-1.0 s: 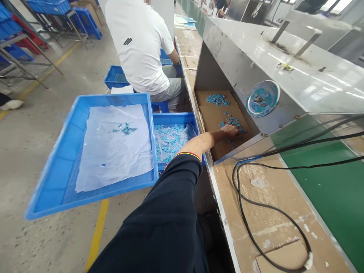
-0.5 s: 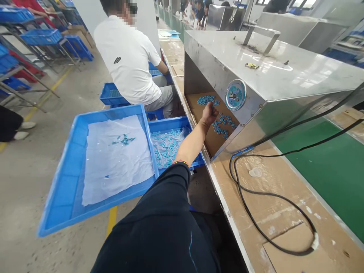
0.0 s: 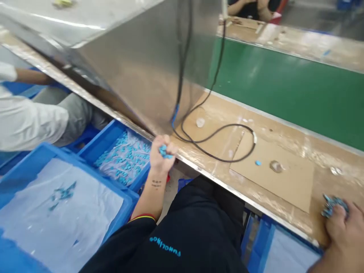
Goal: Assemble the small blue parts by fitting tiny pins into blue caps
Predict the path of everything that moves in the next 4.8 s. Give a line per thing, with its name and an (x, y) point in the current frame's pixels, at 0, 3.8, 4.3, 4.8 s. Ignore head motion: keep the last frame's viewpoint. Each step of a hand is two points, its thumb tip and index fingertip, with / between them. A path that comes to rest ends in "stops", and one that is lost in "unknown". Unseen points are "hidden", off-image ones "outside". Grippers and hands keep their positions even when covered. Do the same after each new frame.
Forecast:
first handful of blue caps: (165, 152) (252, 150) stops
second handful of blue caps: hidden (154, 98) (117, 102) hidden
left hand: (166, 137)/(158, 148) (154, 85)/(153, 85) (99, 88)/(108, 88) (211, 147)/(199, 164)

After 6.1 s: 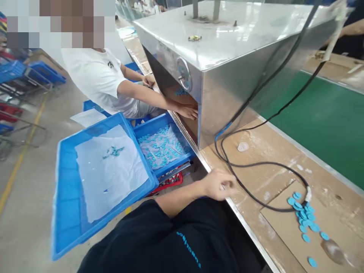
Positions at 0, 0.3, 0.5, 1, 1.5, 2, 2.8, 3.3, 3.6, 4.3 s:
round blue cap: hidden hidden hidden hidden hidden (323, 198) (318, 191) (327, 197) (313, 234) (298, 233)
left hand: (241, 189)/(232, 187) (271, 194)/(274, 189) (278, 193)/(282, 190) (295, 192)/(294, 195) (306, 202)/(301, 202) (331, 202)/(319, 201) (324, 189)/(311, 190) (334, 202)/(321, 196) (314, 236)/(308, 233) (294, 231)/(292, 230)

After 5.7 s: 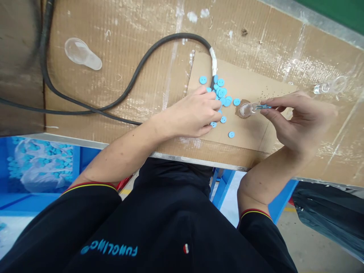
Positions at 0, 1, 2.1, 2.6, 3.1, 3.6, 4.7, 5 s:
small blue part with metal pins: (264, 107) (264, 106) (265, 106) (265, 106) (265, 106) (297, 97) (285, 88) (283, 88)
right hand: (258, 108)/(261, 107) (258, 108)/(260, 107) (258, 108)/(262, 106) (258, 108)/(262, 106) (258, 108)/(261, 106) (289, 99)/(293, 96) (281, 94)/(284, 87) (279, 94)/(283, 87)

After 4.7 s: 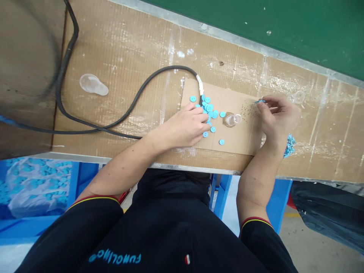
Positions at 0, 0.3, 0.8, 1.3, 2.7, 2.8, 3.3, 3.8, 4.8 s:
round blue cap: (205, 134) (205, 134) (205, 134) (205, 134) (205, 134) (205, 134) (205, 134) (205, 134) (209, 141)
small blue part with metal pins: (260, 102) (258, 101) (303, 122) (212, 135) (209, 133) (208, 133) (208, 133) (210, 134) (210, 145)
left hand: (202, 130)/(201, 133) (202, 130)/(199, 133) (194, 126)/(196, 130) (193, 136)/(202, 139) (201, 136)/(198, 138) (201, 136)/(198, 139) (202, 138)/(197, 141) (200, 130)/(200, 135) (205, 137)/(208, 137)
right hand: (258, 106)/(259, 100) (256, 106)/(258, 100) (286, 123)/(301, 118) (211, 137)/(211, 134) (208, 135)/(208, 136) (208, 135)/(208, 136) (207, 135)/(207, 136) (210, 137)/(210, 135) (209, 149)/(202, 152)

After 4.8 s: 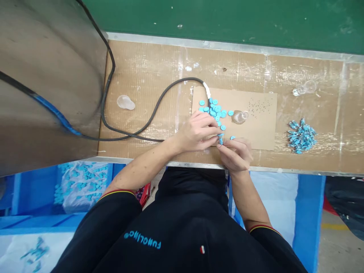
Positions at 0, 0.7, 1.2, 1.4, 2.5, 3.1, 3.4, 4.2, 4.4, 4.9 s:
small blue part with metal pins: (221, 141) (220, 145) (220, 148) (220, 148) (276, 182) hidden hidden hidden hidden hidden
left hand: (216, 134)/(219, 134) (217, 139)/(218, 139) (218, 141)/(217, 143) (218, 141)/(218, 143) (208, 130)/(208, 132) (196, 114)/(195, 115) (195, 114)/(195, 115) (198, 115)/(196, 116) stops
right hand: (221, 144)/(214, 147) (224, 142)/(238, 137) (222, 145)/(240, 140) (222, 145)/(237, 141) (284, 181)/(279, 180) (246, 167)/(243, 164) (246, 165)/(243, 163) stops

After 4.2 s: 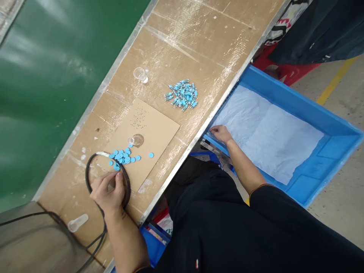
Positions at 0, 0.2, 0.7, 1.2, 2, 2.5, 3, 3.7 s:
left hand: (118, 173)/(119, 174) (118, 173)/(120, 174) (119, 173)/(121, 174) (118, 172)/(119, 174) (119, 172)/(120, 174) (120, 173)/(120, 174) (120, 172)/(120, 174) (131, 171)/(132, 172)
right hand: (212, 132)/(208, 132) (212, 132)/(208, 132) (212, 132)/(208, 132) (214, 131)/(210, 129) (212, 133)/(208, 133) (212, 133)/(208, 133) (212, 133)/(208, 133) (228, 103)/(227, 98)

